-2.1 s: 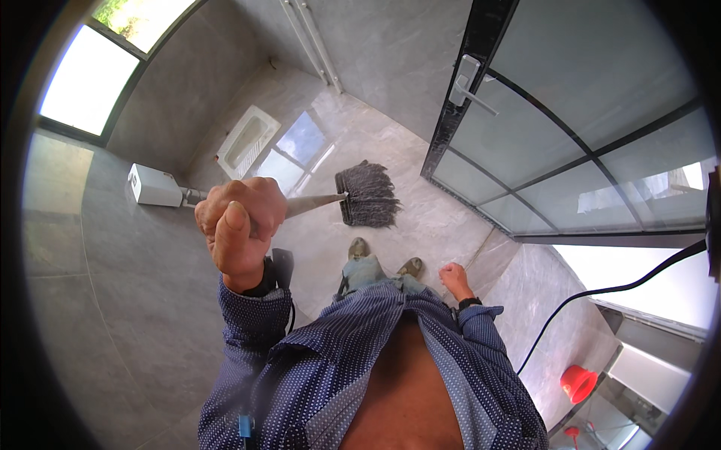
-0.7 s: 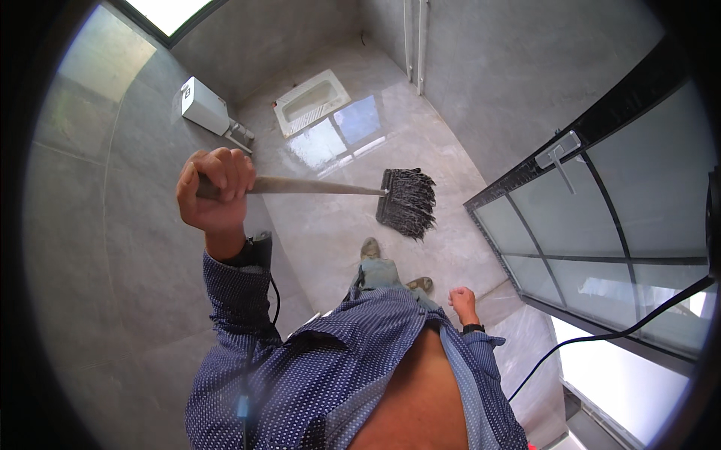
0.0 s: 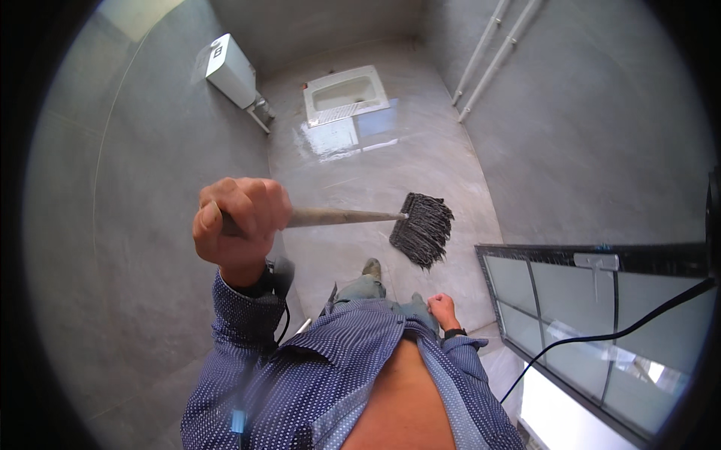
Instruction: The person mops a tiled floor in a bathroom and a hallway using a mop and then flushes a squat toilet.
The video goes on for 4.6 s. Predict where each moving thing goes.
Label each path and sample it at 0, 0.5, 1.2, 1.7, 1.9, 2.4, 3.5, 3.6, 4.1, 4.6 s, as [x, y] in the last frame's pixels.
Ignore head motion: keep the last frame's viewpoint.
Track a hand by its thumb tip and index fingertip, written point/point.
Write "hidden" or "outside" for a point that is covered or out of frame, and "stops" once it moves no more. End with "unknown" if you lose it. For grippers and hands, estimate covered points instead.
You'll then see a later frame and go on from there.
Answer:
string mop with wooden handle: [366, 216] [302, 175] [329, 207] [327, 250] [312, 258] [267, 291] [289, 170] [296, 153] [331, 134] [349, 156]
left hand: [207, 207]/[248, 233] [153, 239]/[187, 261] [147, 213]/[170, 235] [194, 409]/[209, 411] outside/[236, 447] outside [250, 277]/[263, 301] [258, 244]/[272, 266] [335, 255]/[349, 270] [383, 317]/[397, 325]
right hand: [431, 299]/[431, 301] [369, 227]/[368, 245] [362, 228]/[363, 230] [346, 255]/[347, 258] [326, 264]/[327, 263] [272, 300]/[271, 302] [288, 184]/[293, 190] [296, 166]/[299, 169] [335, 154]/[339, 151] [356, 187]/[357, 189]

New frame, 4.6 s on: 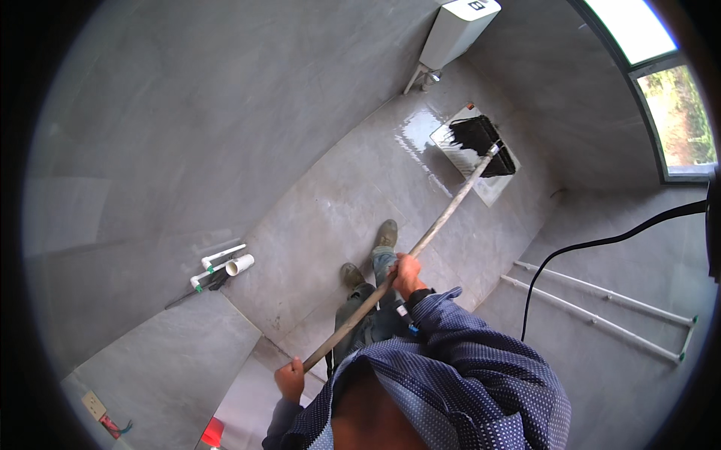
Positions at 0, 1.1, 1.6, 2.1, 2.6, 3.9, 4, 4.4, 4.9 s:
string mop with wooden handle: [428, 236] [450, 214] [475, 206] [492, 152] [494, 136] [546, 110] [548, 109] [555, 109] [550, 118]
left hand: [296, 358]/[297, 370] [401, 353]/[398, 371] [431, 356]/[420, 367] [447, 275]/[434, 289] [507, 208]/[497, 225] [599, 188]/[591, 167] [603, 177]/[594, 157] [617, 164]/[607, 168] [614, 163]/[608, 170]
right hand: [398, 255]/[397, 256] [426, 235]/[426, 241] [455, 228]/[457, 233] [476, 160]/[479, 165] [483, 154]/[484, 160] [518, 122]/[521, 111] [516, 117]/[519, 110] [517, 117]/[522, 112] [510, 129]/[514, 126]

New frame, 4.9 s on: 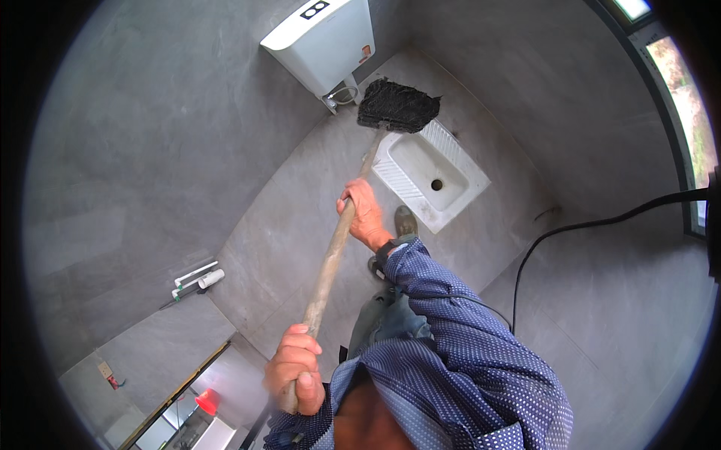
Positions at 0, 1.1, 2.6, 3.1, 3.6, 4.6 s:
string mop with wooden handle: [351, 205] [348, 215] [421, 161] [405, 199] [349, 275] [233, 356]
left hand: [311, 378]/[311, 374] [180, 396]/[208, 409] [282, 256]/[289, 275] [189, 281]/[207, 298] [184, 423]/[201, 426] outside
right hand: [342, 202]/[347, 197] [345, 244]/[346, 239] [424, 183]/[425, 176] [404, 228]/[408, 225] [386, 271]/[388, 268] [264, 337]/[263, 336]

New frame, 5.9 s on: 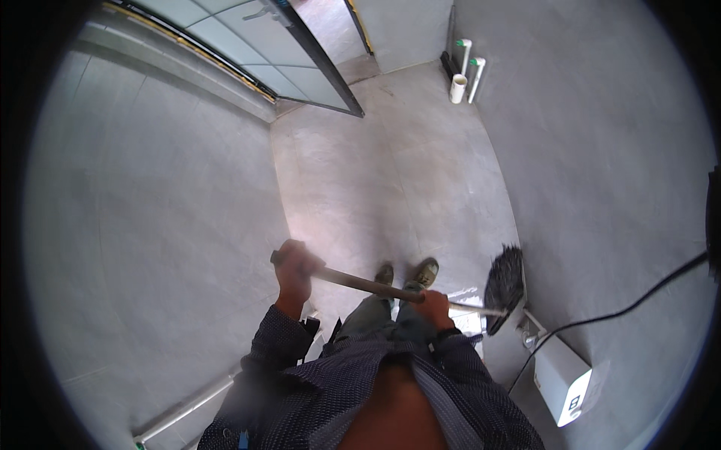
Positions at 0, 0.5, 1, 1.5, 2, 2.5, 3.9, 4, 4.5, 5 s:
string mop with wooden handle: [419, 299] [367, 316] [303, 296] [202, 237] [185, 149] [209, 122] [240, 170] [241, 170] [246, 174] [248, 175]
black-framed frosted glass door: [254, 39] [254, 39] [254, 39] [254, 39] [254, 39] [253, 11] [257, 25] stops
left hand: [301, 244]/[301, 252] [219, 270]/[225, 270] [131, 332]/[135, 333] [96, 364]/[105, 366] [161, 174]/[166, 183] [176, 140]/[181, 146] [231, 170]/[235, 173] [232, 170]/[235, 173] [233, 176]/[238, 179] [236, 178]/[240, 179]
right hand: [409, 301]/[419, 300] [369, 321]/[380, 317] [350, 293]/[353, 286] [247, 254]/[248, 250] [259, 133]/[263, 128] [277, 8]/[285, 20] outside stops

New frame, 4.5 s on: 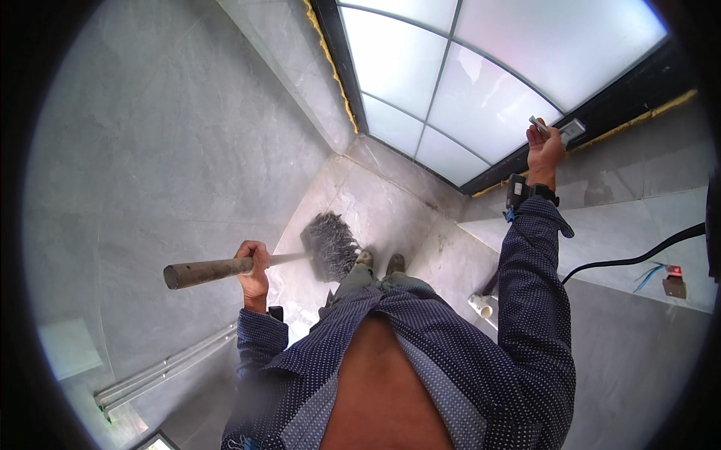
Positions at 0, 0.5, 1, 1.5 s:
string mop with wooden handle: [277, 259] [279, 262] [274, 263] [263, 265]
left hand: [261, 245]/[263, 252] [263, 249]/[266, 255] [264, 253]/[267, 258] [274, 251]/[274, 256]
right hand: [549, 128]/[541, 119] [550, 126]/[543, 118] [491, 148]/[485, 157] [400, 214]/[403, 218]

